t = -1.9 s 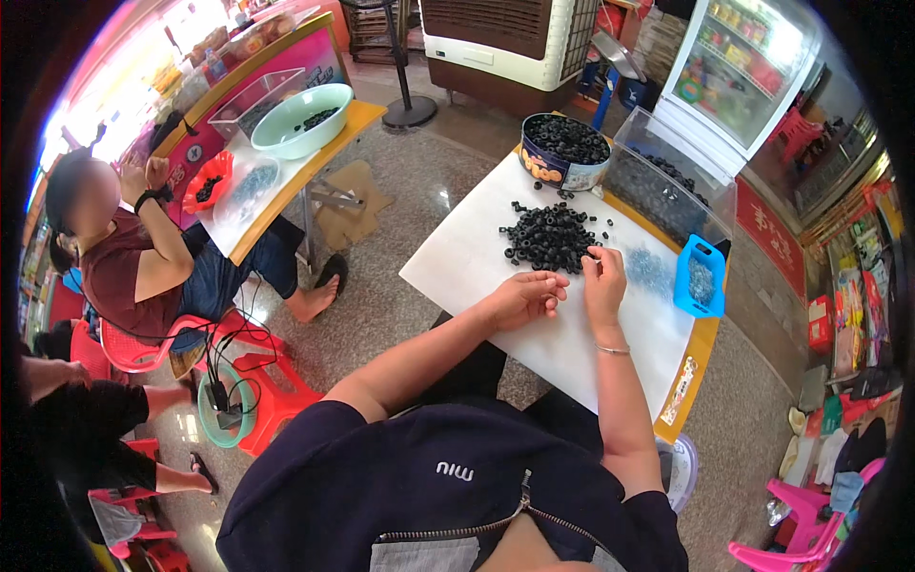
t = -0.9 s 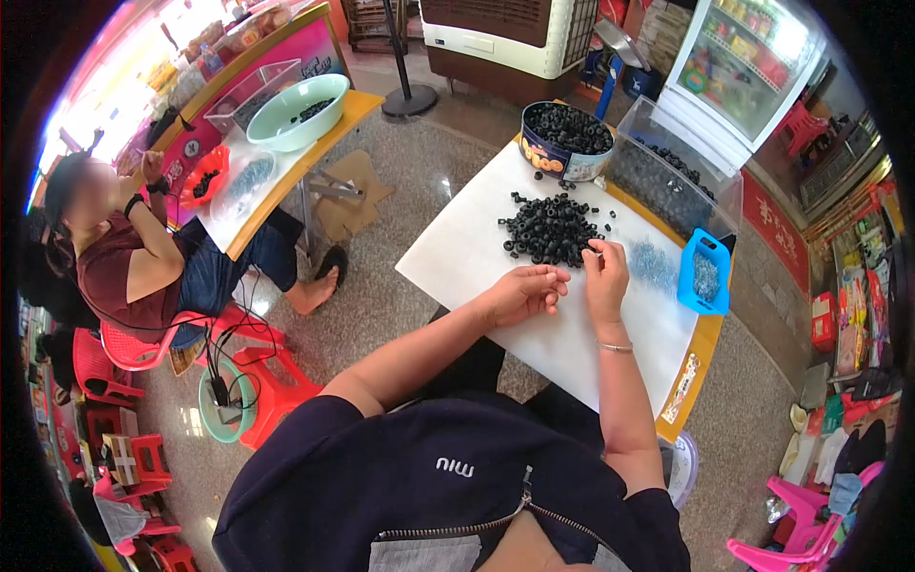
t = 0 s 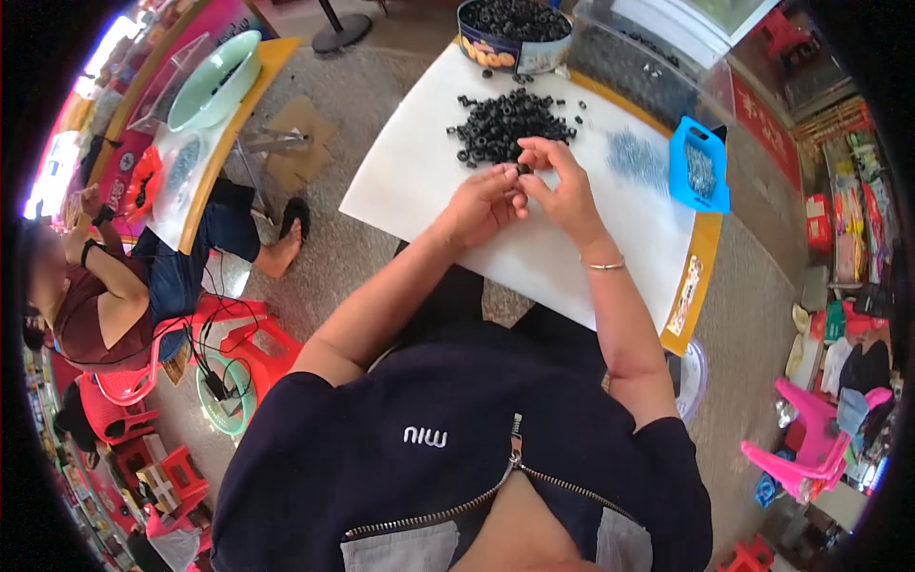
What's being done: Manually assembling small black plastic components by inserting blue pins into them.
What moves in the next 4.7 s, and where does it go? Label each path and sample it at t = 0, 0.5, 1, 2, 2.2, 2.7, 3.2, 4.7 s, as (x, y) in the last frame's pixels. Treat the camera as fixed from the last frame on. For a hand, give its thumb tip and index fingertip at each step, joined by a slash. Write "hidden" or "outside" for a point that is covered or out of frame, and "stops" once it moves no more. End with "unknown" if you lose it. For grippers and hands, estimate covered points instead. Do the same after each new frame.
black plastic cylindrical cap: (523, 169) (514, 169) (518, 175) (520, 179) (523, 181) (526, 183) (531, 193) (524, 186)
tiny blue metal pin: hidden hidden hidden hidden (625, 187) (567, 190) (535, 192) hidden
left hand: (510, 168)/(523, 175) (503, 169)/(518, 172) (508, 171)/(526, 173) (510, 176)/(525, 175) (511, 178)/(528, 176) (516, 179)/(533, 178) (523, 188)/(536, 186) (516, 181)/(533, 178)
right hand: (530, 177)/(526, 147) (528, 178)/(526, 153) (529, 176)/(523, 171) (636, 150)/(635, 145) (629, 191)/(632, 185) (576, 189)/(576, 189) (542, 191)/(542, 190) (573, 165)/(565, 160)

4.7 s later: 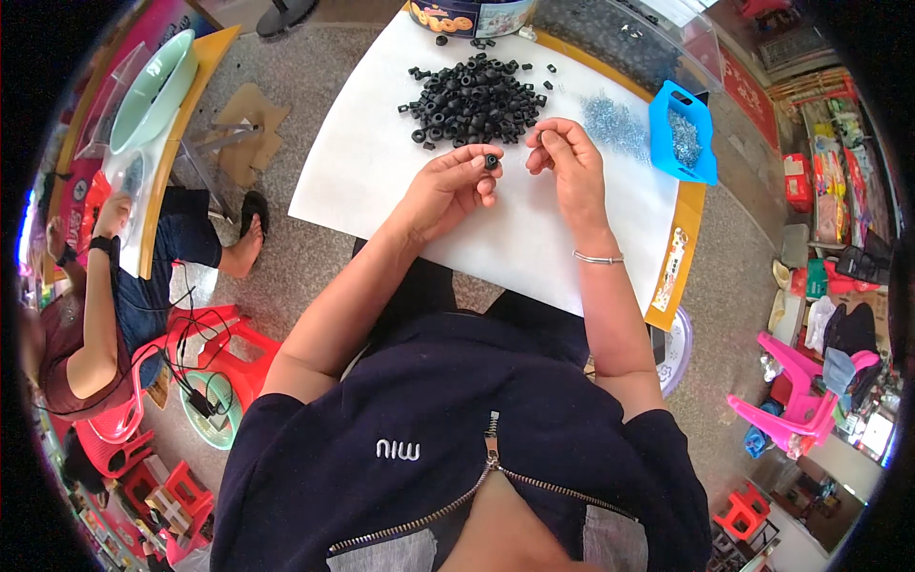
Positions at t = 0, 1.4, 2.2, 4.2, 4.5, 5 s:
black plastic cylindrical cap: (490, 162) (491, 158) (495, 161) (500, 173) (518, 185) (523, 201)
small black plastic insert: (540, 140) (508, 153) (503, 161) hidden hidden hidden
left hand: (481, 158)/(499, 152) (479, 152)/(497, 151) (485, 158)/(497, 155) (498, 170)/(505, 166) (508, 178)/(520, 177) (517, 195)/(528, 194)
right hand: (546, 135)/(536, 130) (517, 160)/(512, 148) (512, 163)/(506, 155) (519, 175)/(514, 164) (529, 189)/(525, 179) (533, 209)/(532, 200)

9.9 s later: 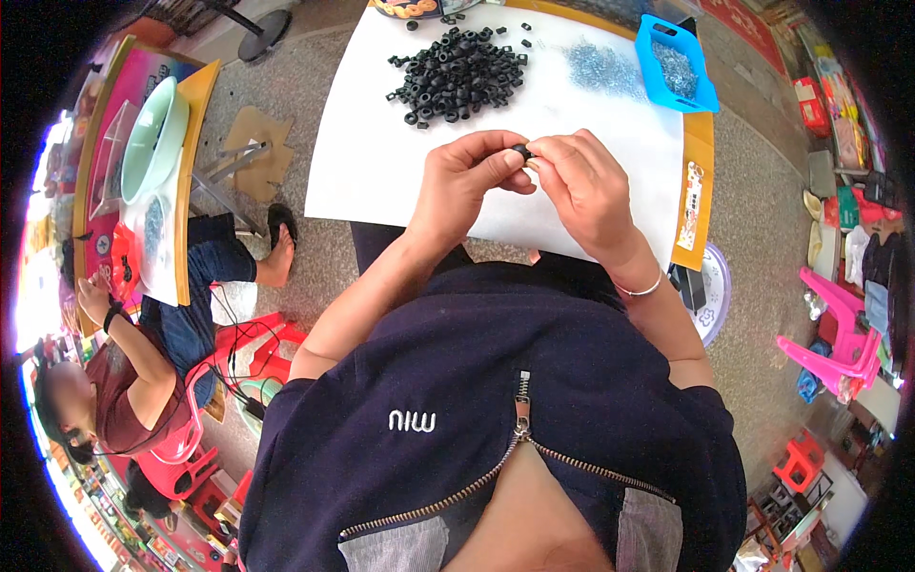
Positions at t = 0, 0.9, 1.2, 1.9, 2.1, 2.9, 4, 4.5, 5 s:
left hand: (515, 155)/(523, 144) (513, 159)/(526, 160) (529, 160)/(543, 169) (538, 163)/(551, 162) (541, 155)/(547, 155) (491, 136)/(524, 148) (471, 112)/(493, 111) (469, 112)/(491, 112) unknown
right hand: (540, 165)/(539, 149) (528, 176)/(521, 158) (525, 145)/(511, 144) (555, 124)/(526, 128) (552, 113)/(521, 128) (515, 160)/(515, 132) (497, 78)/(498, 58) (491, 88)/(496, 82) (500, 93)/(497, 79)

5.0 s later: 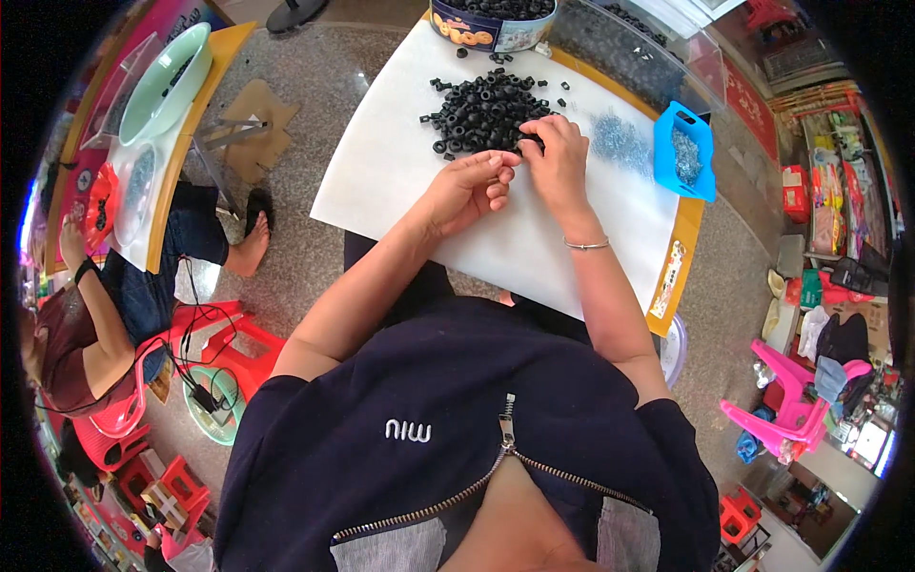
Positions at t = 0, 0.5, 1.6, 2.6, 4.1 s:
black plastic cylindrical cap: hidden (524, 140) (516, 173) (520, 181) (514, 174)
right hand: (525, 142)/(527, 129) (521, 142)/(521, 133) (526, 182)/(525, 167) (527, 179)/(529, 177) (561, 202)/(565, 192)

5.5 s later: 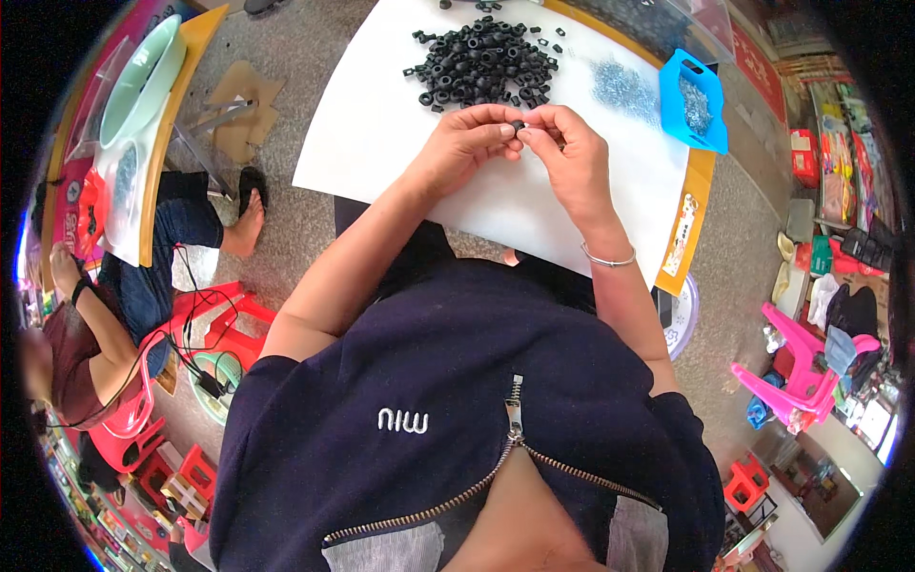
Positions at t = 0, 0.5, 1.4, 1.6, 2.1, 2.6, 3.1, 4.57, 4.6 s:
small black plastic insert: hidden hidden (553, 133) (540, 124) (531, 121) (524, 124) (523, 132) hidden hidden
right hand: (531, 129)/(528, 123) (536, 123)/(535, 118) (561, 136)/(553, 127) (548, 129)/(541, 116) (538, 128)/(532, 114) (534, 128)/(528, 118) stops

